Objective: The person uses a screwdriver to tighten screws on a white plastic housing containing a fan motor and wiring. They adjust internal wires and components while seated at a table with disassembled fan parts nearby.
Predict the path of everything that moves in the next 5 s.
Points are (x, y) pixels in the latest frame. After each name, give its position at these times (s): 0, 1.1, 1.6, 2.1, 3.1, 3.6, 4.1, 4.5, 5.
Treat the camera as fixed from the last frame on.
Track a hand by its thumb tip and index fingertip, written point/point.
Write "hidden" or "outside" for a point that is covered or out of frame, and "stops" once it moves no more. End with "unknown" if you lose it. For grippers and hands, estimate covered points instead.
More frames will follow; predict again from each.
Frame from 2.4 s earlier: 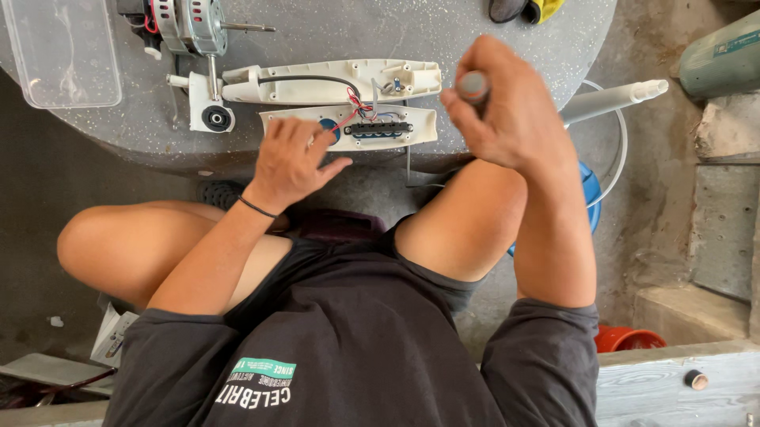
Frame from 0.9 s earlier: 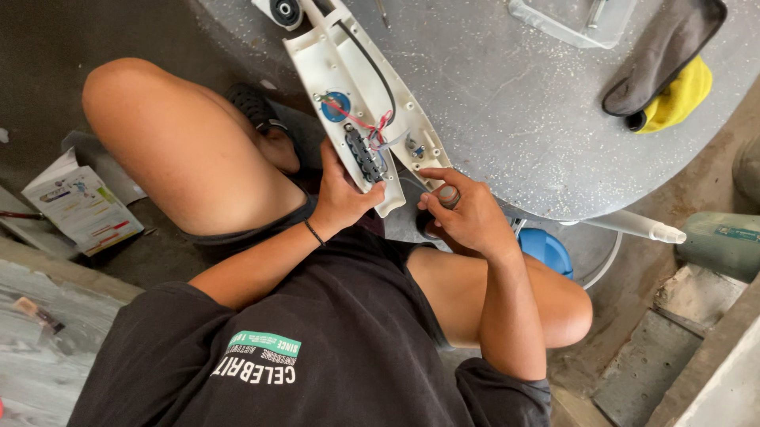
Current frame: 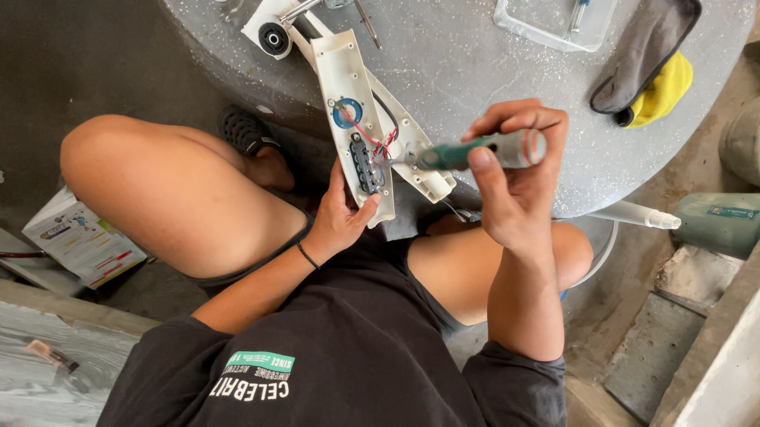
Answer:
green-handled screwdriver: (457, 155) (417, 147) (420, 149) (439, 148) (441, 144) (436, 142) (442, 142) (440, 142) (465, 142)
white housing cover with black switch block: (353, 125) (365, 109) (366, 109) (375, 110) (370, 106) (371, 105) (371, 105) (371, 104) (394, 101)
left hand: (375, 199)/(348, 149) (372, 186)/(347, 146) (368, 186)/(343, 145) (368, 187)/(344, 146) (366, 183)/(342, 143) (369, 184)/(345, 142) (369, 183)/(344, 143) (368, 181)/(344, 142) (370, 182)/(366, 158)
right hand: (473, 145)/(509, 129) (410, 170)/(443, 151) (419, 186)/(435, 170) (430, 163)/(458, 143) (430, 161)/(460, 137) (446, 167)/(449, 139) (449, 177)/(436, 151) (425, 166)/(448, 138) (448, 162)/(477, 141)

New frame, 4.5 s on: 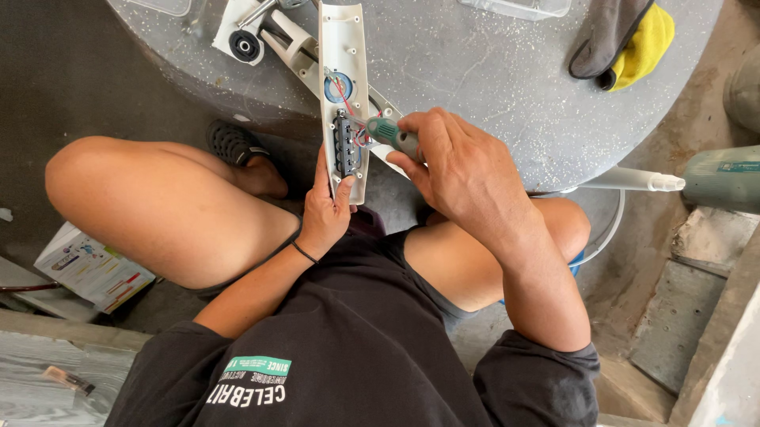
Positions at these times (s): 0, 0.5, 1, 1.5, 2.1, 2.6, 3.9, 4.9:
green-handled screwdriver: (386, 132) (413, 129) (534, 73) (472, 100) (449, 123) stops
white housing cover with black switch block: (343, 101) (367, 94) (358, 93) (352, 93) (355, 91) (356, 92) (346, 86) (345, 89)
left hand: (350, 178)/(322, 142) (352, 179)/(347, 155) (354, 176)/(354, 161) (355, 178)/(349, 152) (358, 178)/(357, 159) (363, 192)/(361, 153) (360, 170)/(360, 147) (355, 173)/(357, 149)
right hand: (391, 158)/(409, 126) (414, 151)/(438, 125) (558, 100)/(565, 101) (482, 127)/(498, 116) (401, 178)/(406, 167) (382, 211)/(399, 174) (391, 201)/(381, 187) (388, 205)/(380, 188)

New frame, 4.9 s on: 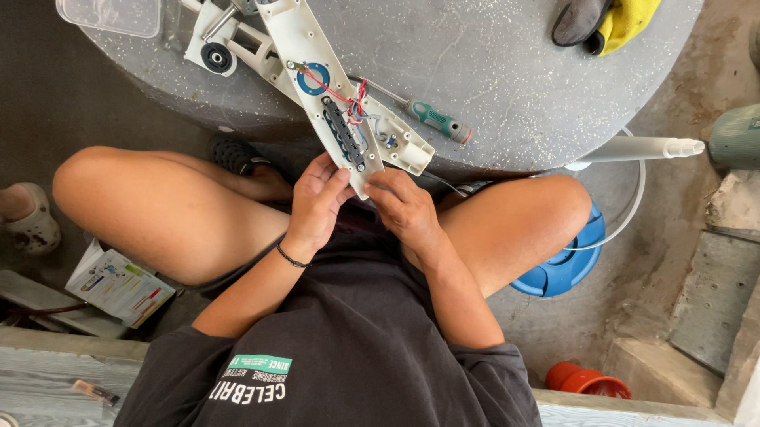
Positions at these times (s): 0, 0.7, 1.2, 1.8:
left hand: (341, 173)/(343, 150) (334, 167)/(343, 152) (340, 169)/(341, 148) (357, 180)/(340, 138)
right hand: (379, 203)/(366, 186) (378, 198)/(367, 187) (382, 196)/(368, 186) (411, 166)/(420, 143)

